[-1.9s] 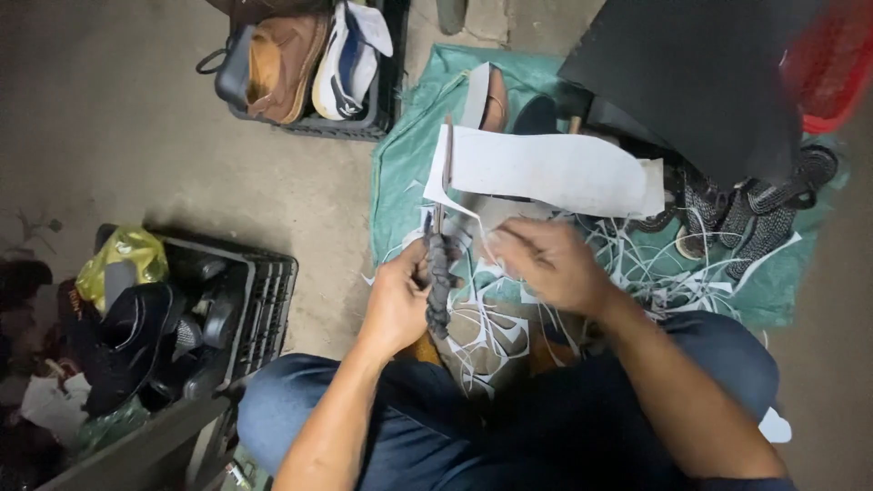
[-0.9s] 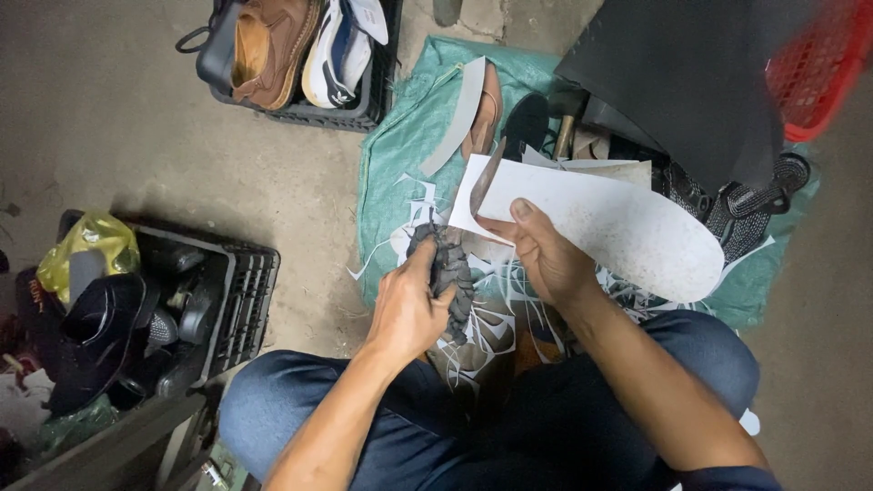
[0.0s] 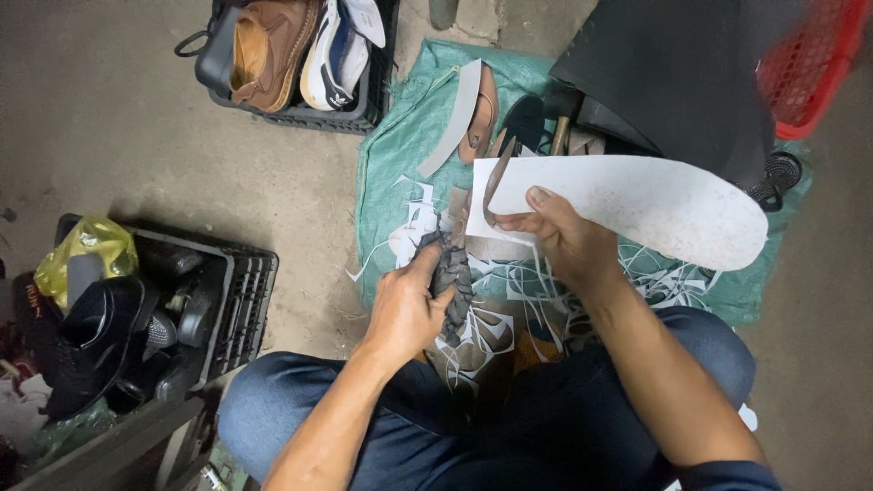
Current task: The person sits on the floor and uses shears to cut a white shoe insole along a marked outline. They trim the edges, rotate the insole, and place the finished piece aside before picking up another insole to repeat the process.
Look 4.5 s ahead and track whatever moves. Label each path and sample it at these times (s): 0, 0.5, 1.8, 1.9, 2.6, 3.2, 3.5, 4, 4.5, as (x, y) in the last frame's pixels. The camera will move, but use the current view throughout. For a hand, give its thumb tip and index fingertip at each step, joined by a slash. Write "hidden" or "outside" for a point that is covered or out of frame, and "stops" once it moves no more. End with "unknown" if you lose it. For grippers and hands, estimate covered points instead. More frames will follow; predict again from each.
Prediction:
shears with cloth-wrapped handles: (450, 247) (454, 247) (464, 260) (463, 260) (458, 250) stops
speckled white insole: (628, 205) (647, 193) (658, 158) (655, 156) (639, 161) (624, 164) (625, 166) (611, 171) (610, 182)
right hand: (536, 201)/(521, 223) (541, 182)/(522, 218) (541, 214)/(542, 213) (542, 215)/(544, 216) (531, 187)/(532, 215) (528, 206)/(542, 240) (526, 208)/(532, 236) (514, 211)/(510, 230) (516, 214)/(509, 217)

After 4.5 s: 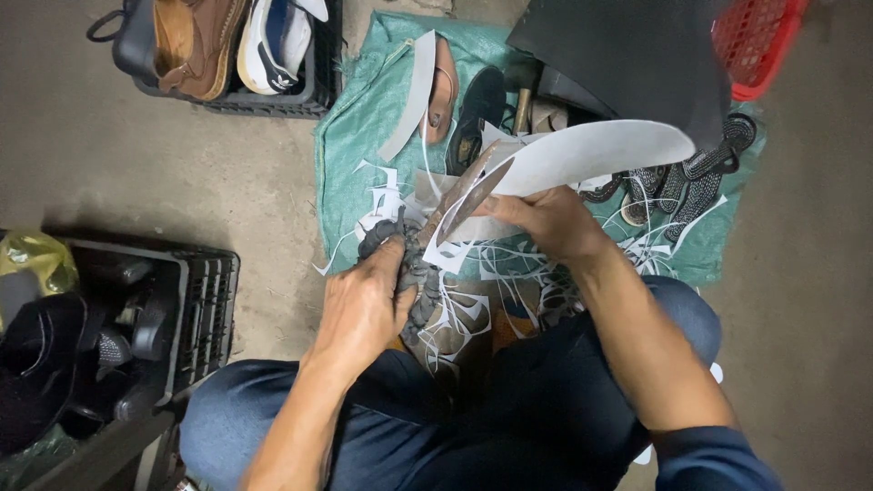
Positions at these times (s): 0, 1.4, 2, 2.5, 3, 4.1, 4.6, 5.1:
shears with cloth-wrapped handles: (419, 241) (420, 287) (432, 357) (342, 370) (243, 355) (237, 311) (251, 313) (250, 311)
speckled white insole: (573, 154) (716, 117) (646, 197) (661, 254) (483, 239) hidden hidden hidden
stained white rectangular sheet: (475, 221) (475, 221) (475, 221) (475, 221) (475, 221) (475, 221) (475, 221) (457, 197)
left hand: (408, 291)/(403, 244) (410, 326)/(388, 303) (430, 398)/(414, 355) (362, 387)/(357, 381) (278, 354)/(275, 350) (267, 315)/(256, 304) (270, 334)/(242, 319) (265, 331)/(238, 318)
right hand: (478, 195)/(472, 199) (628, 124)/(617, 171) (673, 208)/(630, 174) (624, 296)/(599, 265) (470, 285)/(462, 276) (732, 318)/(727, 310) (449, 237)/(448, 219) (451, 229)/(440, 205)

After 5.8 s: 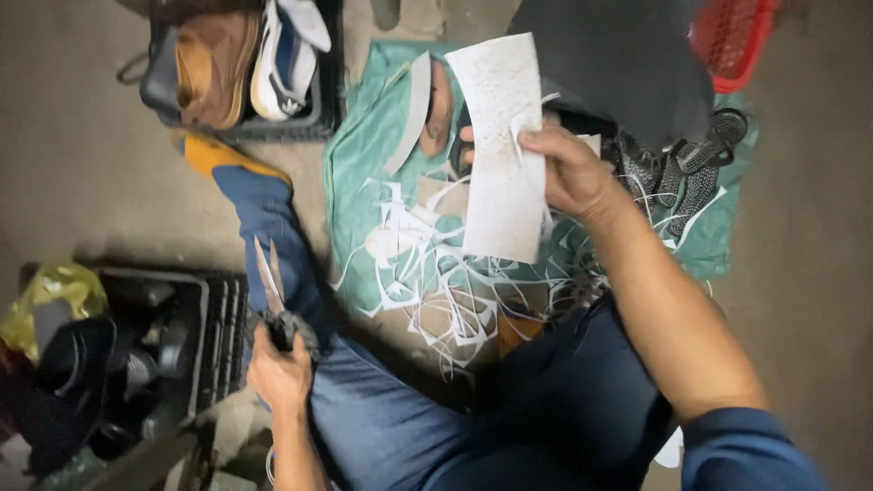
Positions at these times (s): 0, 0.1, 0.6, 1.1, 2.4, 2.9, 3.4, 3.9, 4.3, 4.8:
shears with cloth-wrapped handles: (280, 314) (281, 309) (286, 306) (287, 310) (285, 312) (283, 309) (343, 298) (245, 392) (217, 378) (227, 384)
stained white rectangular sheet: (502, 150) (518, 139) (541, 127) (464, 278) (464, 278) (464, 278) (464, 278) (464, 278) (464, 278) hidden
stained off-white rectangular sheet: (442, 196) (442, 196) (442, 196) (442, 196) (464, 219) (424, 141) (358, 282) (274, 353) (263, 353) (276, 364)
left hand: (300, 337)/(264, 323) (304, 334)/(269, 321) (306, 330)/(274, 318) (305, 334)/(270, 319) (303, 338)/(273, 323) (302, 334)/(274, 323) (383, 301)/(367, 309) (262, 367)/(271, 367) (253, 362)/(249, 365) (263, 372)/(261, 379)
right hand: (516, 140)/(474, 116) (540, 122)/(487, 105) (597, 70)/(515, 80) (455, 220)/(464, 200) (498, 234)/(503, 213) (453, 179)/(457, 167) (404, 312)/(389, 295) (374, 233)/(366, 202) (409, 234)/(399, 224) (520, 223)/(502, 204)

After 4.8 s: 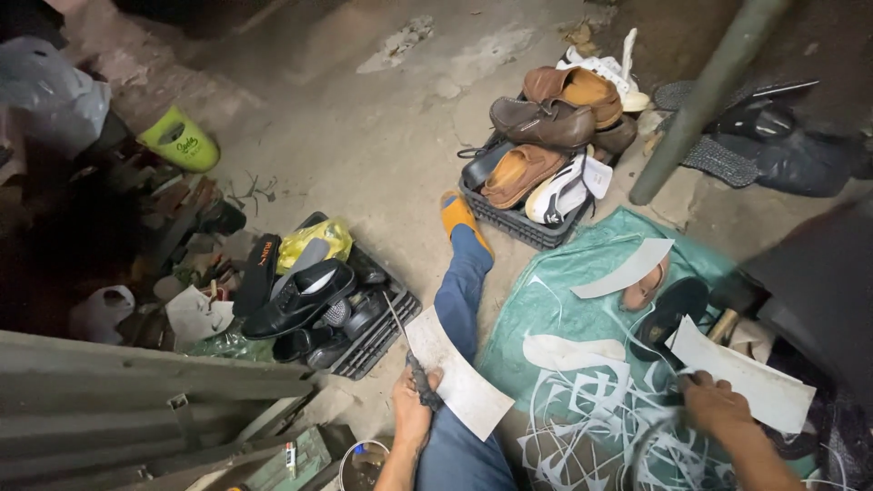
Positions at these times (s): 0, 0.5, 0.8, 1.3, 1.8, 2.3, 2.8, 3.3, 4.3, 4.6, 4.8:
shears with cloth-wrapped handles: (413, 361) (410, 359) (415, 358) (466, 361) (521, 346) (529, 358) (538, 422) (552, 443) stops
stained off-white rectangular sheet: (457, 372) (455, 367) (458, 364) (521, 370) (648, 322) (656, 320) (665, 317) (642, 344) (596, 388) (545, 383) (576, 362)
left hand: (440, 372)/(434, 376) (437, 364)/(428, 374) (442, 361)/(432, 369) (513, 358)/(502, 361) (580, 373)/(570, 358) (591, 391)/(581, 373) (537, 451)/(524, 431) (567, 418)/(566, 416) (580, 418)/(574, 378) (533, 410)/(532, 383) (570, 389)/(570, 369)
right hand: (694, 413)/(678, 385) (507, 444)/(497, 425) (580, 441)/(552, 427) (575, 381)/(563, 364) (672, 345)/(654, 336) (681, 344)/(660, 334) (694, 337)/(680, 330) (670, 358)/(659, 339) (642, 400)/(640, 354) outside outside

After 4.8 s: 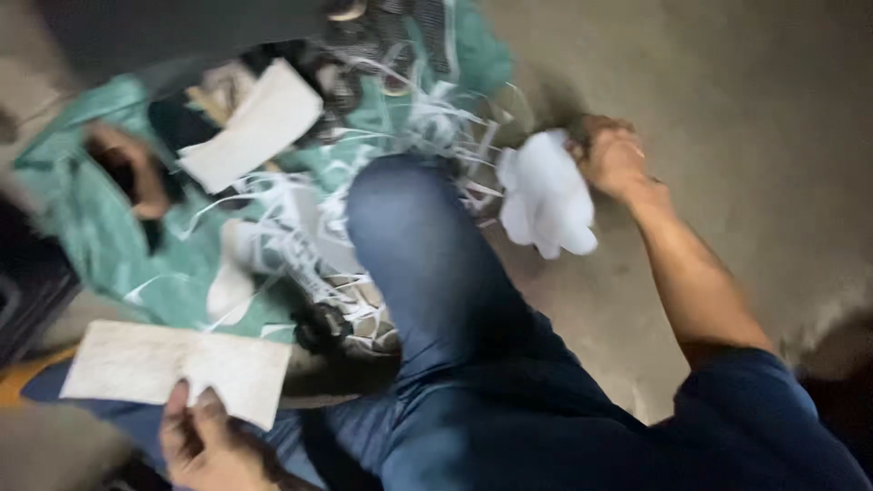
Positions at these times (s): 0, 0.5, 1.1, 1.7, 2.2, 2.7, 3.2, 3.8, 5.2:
stained off-white rectangular sheet: (180, 372) (222, 350) (215, 396) (219, 386) (228, 425) (165, 453) (179, 431) (198, 413) (188, 390)
clean white insole template: hidden hidden (533, 193) (513, 77) (243, 486) (106, 216) (217, 332) (222, 411) (176, 388)
left hand: (208, 398)/(183, 390) (234, 377)/(218, 368) (223, 425)/(215, 421) (234, 419)/(203, 407) (227, 466)/(175, 455) outside/(141, 479) (174, 478)/(157, 458) (197, 444)/(187, 422) (234, 402)/(214, 413)
right hand: (569, 145)/(585, 138) (591, 228)/(595, 237) (541, 153)/(546, 141) (578, 33)/(588, 37) (155, 436)/(113, 433) (84, 142)/(99, 128) (133, 254)/(122, 231) (145, 341)/(155, 318) (59, 385)/(121, 365)

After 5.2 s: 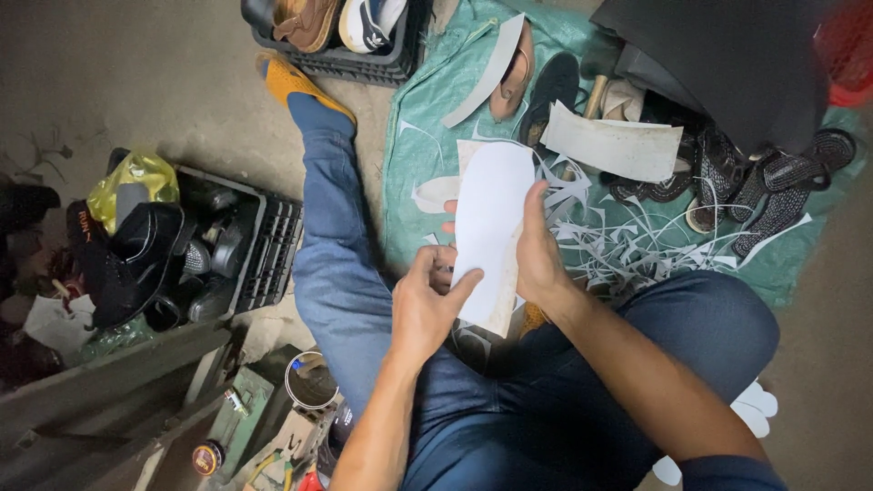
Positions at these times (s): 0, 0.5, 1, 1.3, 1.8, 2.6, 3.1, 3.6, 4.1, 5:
stained off-white rectangular sheet: (491, 239) (493, 239) (531, 203) (532, 207) (524, 209) (533, 208) (533, 197) (562, 187) stops
clean white insole template: (490, 229) (490, 234) (402, 203) (346, 208) (369, 213) (524, 207) (527, 197) (551, 195) (548, 200) (551, 187)
left hand: (479, 272)/(453, 259) (468, 261)/(453, 263) (385, 248)/(379, 252) (335, 269)/(326, 271) (365, 264)/(356, 270) (534, 272)/(529, 249) (530, 274)/(521, 243) (505, 303)/(478, 249) (509, 306)/(489, 258) (516, 303)/(485, 250)
right hand: (530, 171)/(487, 183) (534, 154)/(502, 165) (599, 153)/(518, 149) (606, 150)/(511, 151) (595, 149)/(507, 151) (591, 170)/(506, 159) (549, 163)/(508, 173) (607, 144)/(543, 135) (607, 147)/(529, 138) (595, 149)/(526, 141)

